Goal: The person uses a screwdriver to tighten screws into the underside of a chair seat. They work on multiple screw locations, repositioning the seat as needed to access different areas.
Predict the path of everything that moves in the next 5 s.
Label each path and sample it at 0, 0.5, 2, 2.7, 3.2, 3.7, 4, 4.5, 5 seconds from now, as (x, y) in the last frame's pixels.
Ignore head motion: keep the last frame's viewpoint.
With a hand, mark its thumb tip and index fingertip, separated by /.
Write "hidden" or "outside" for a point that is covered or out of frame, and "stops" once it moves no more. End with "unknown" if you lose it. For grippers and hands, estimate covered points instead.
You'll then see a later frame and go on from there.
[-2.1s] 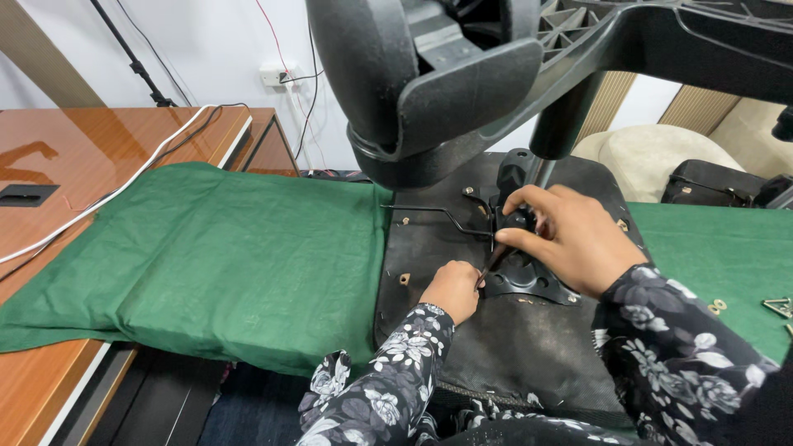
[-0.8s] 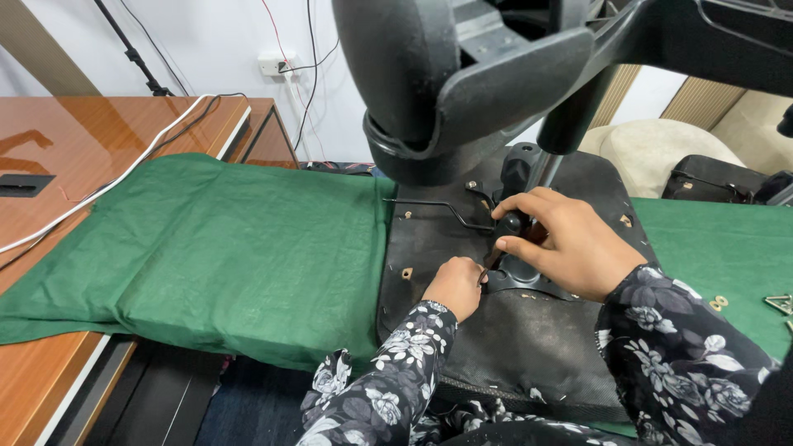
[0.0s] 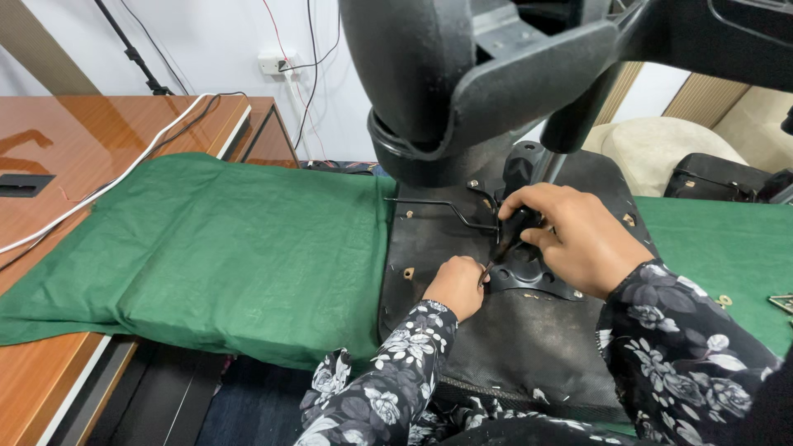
right hand: (521, 238)/(506, 213) (508, 234)/(505, 202) (494, 237)/(509, 209) (502, 241)/(488, 202) (500, 243)/(515, 213) (498, 247)/(494, 211) (502, 252)/(506, 225) (502, 228)/(518, 210) (507, 231)/(516, 205)

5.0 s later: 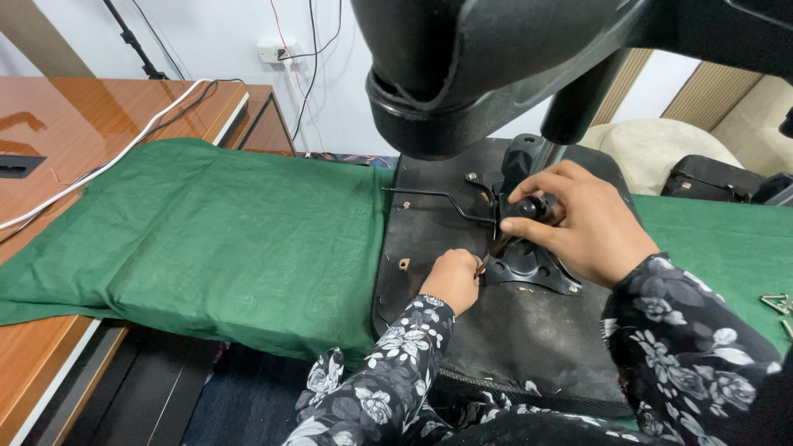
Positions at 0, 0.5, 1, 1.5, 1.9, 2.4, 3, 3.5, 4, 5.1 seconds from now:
right hand: (509, 226)/(519, 200) (509, 227)/(510, 187) (510, 243)/(486, 206) (517, 228)/(504, 195) (511, 245)/(497, 195) (502, 220)/(494, 191) (496, 228)/(518, 207) (498, 232)/(526, 211) (505, 230)/(513, 181) (492, 239)/(504, 209)

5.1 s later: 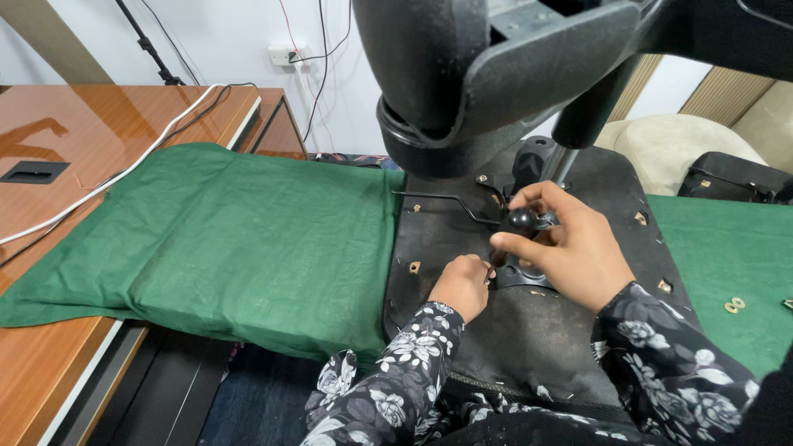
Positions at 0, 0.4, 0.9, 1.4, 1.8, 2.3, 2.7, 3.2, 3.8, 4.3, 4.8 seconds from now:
right hand: (502, 241)/(514, 211) (501, 232)/(504, 209) (507, 229)/(518, 214) (512, 220)/(524, 200) (511, 219)/(521, 197) (510, 231)/(529, 203) (511, 232)/(517, 199) (505, 224)/(520, 200) (509, 235)/(511, 193) (506, 235)/(487, 193) (515, 230)/(508, 205)

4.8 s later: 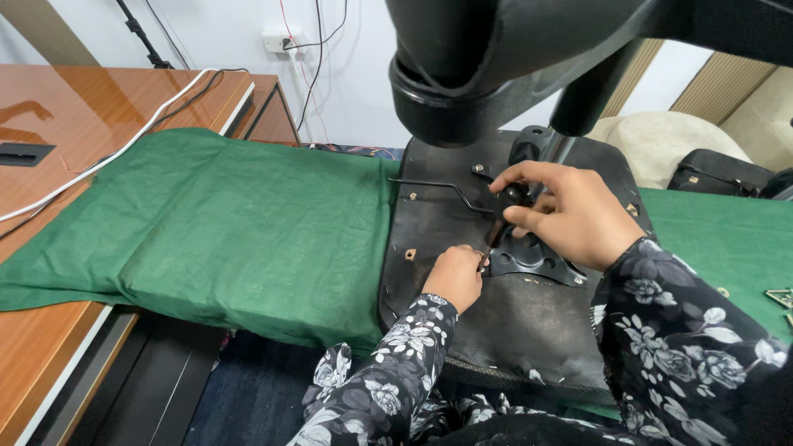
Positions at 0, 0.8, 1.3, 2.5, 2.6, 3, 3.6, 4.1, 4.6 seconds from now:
right hand: (511, 218)/(504, 195) (509, 220)/(497, 196) (505, 222)/(503, 200) (505, 216)/(521, 201) (512, 224)/(506, 177) (507, 231)/(505, 199) (512, 220)/(502, 180) (506, 214)/(497, 189) (495, 225)/(512, 197)

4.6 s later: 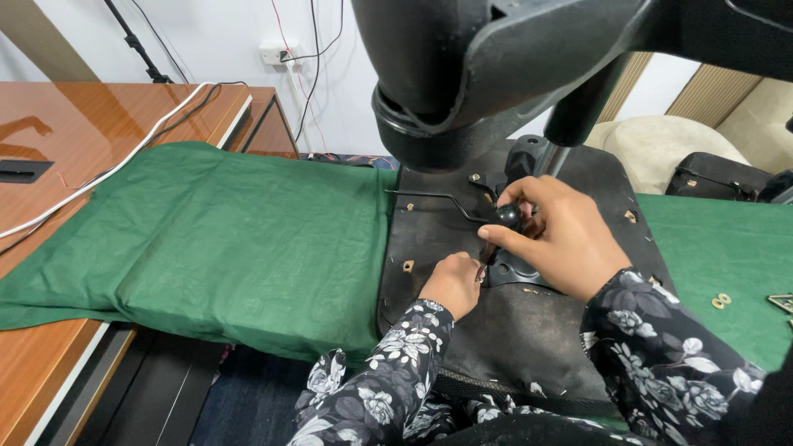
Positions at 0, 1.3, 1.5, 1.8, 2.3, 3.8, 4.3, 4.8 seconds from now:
right hand: (490, 234)/(506, 205) (492, 232)/(494, 206) (488, 236)/(504, 205) (488, 228)/(502, 197) (490, 224)/(508, 206) (484, 236)/(487, 199) (484, 244)/(470, 204) (502, 235)/(496, 205)

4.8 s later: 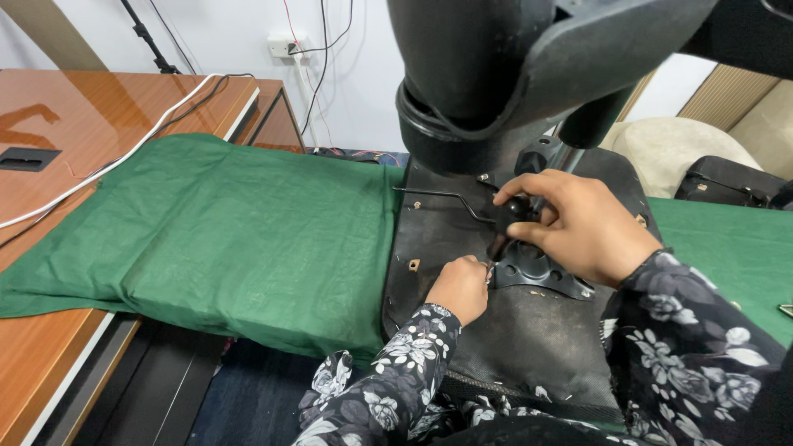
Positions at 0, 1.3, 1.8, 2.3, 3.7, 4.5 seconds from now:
black-handled screwdriver: (504, 233) (513, 231) (508, 238) (508, 243) (524, 244) (521, 247)
right hand: (516, 236)/(510, 205) (505, 222)/(520, 199) (494, 238)/(531, 214) (501, 245)/(519, 218) (523, 249)/(511, 202) (521, 246)/(526, 214)

